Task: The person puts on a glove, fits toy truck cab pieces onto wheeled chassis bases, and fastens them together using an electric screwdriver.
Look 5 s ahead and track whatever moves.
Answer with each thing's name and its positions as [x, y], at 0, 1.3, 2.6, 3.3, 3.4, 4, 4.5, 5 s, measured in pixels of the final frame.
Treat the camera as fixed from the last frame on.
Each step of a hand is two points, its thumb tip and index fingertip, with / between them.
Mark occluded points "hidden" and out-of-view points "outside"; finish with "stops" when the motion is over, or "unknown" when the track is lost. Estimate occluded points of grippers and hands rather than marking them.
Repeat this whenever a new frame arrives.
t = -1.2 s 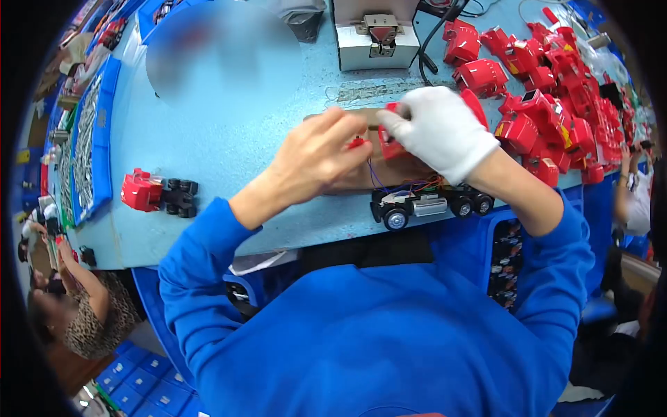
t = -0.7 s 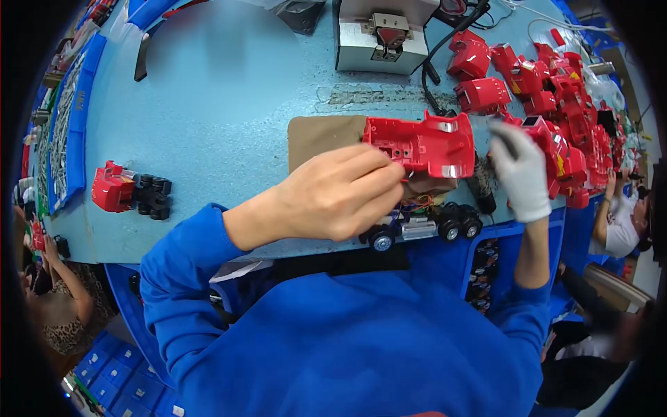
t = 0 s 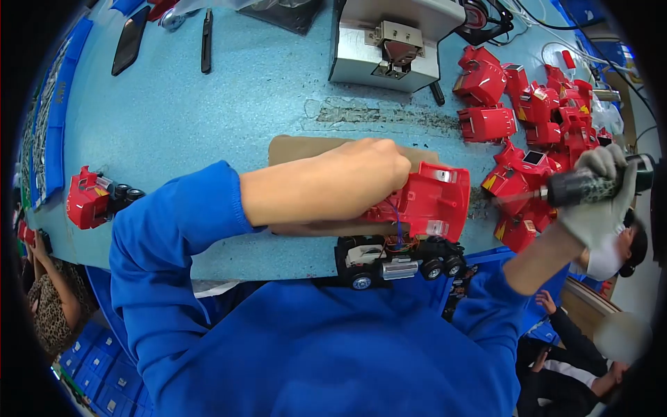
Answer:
red toy truck cab shell: [422, 198] [371, 198] [372, 207] [375, 206] [371, 206] [358, 229] [343, 228] [337, 230]
black electric screwdriver: [596, 182] [537, 260] outside outside outside [552, 210] [545, 181] [536, 168]
left hand: [374, 192]/[374, 190] [380, 204]/[383, 187] [364, 216]/[367, 165] [360, 214]/[367, 164] stops
right hand: [628, 170]/[621, 155] [568, 284]/[596, 216] outside outside outside [562, 226]/[533, 234] [512, 171]/[545, 124] [407, 158]/[458, 146]

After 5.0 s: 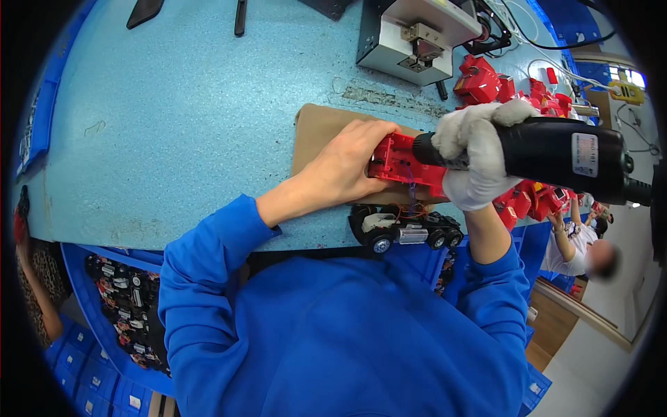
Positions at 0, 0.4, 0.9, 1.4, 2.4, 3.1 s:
red toy truck cab shell: [409, 167] [449, 179] [449, 181] [316, 255] [43, 132] [43, 132]
black wheeled toy truck chassis: [405, 229] [405, 229] [405, 229] [347, 265] [68, 142] [68, 142]
black electric screwdriver: [526, 152] [581, 200] [434, 136] [440, 157] stops
left hand: [385, 176]/[398, 130] [385, 181]/[399, 133] [392, 186]/[399, 136] [318, 280]/[368, 249] outside outside
right hand: [465, 116]/[502, 111] [597, 185]/[593, 174] [462, 175]/[479, 157] [374, 291]/[377, 295] [433, 217]/[447, 210] [429, 210]/[435, 203]

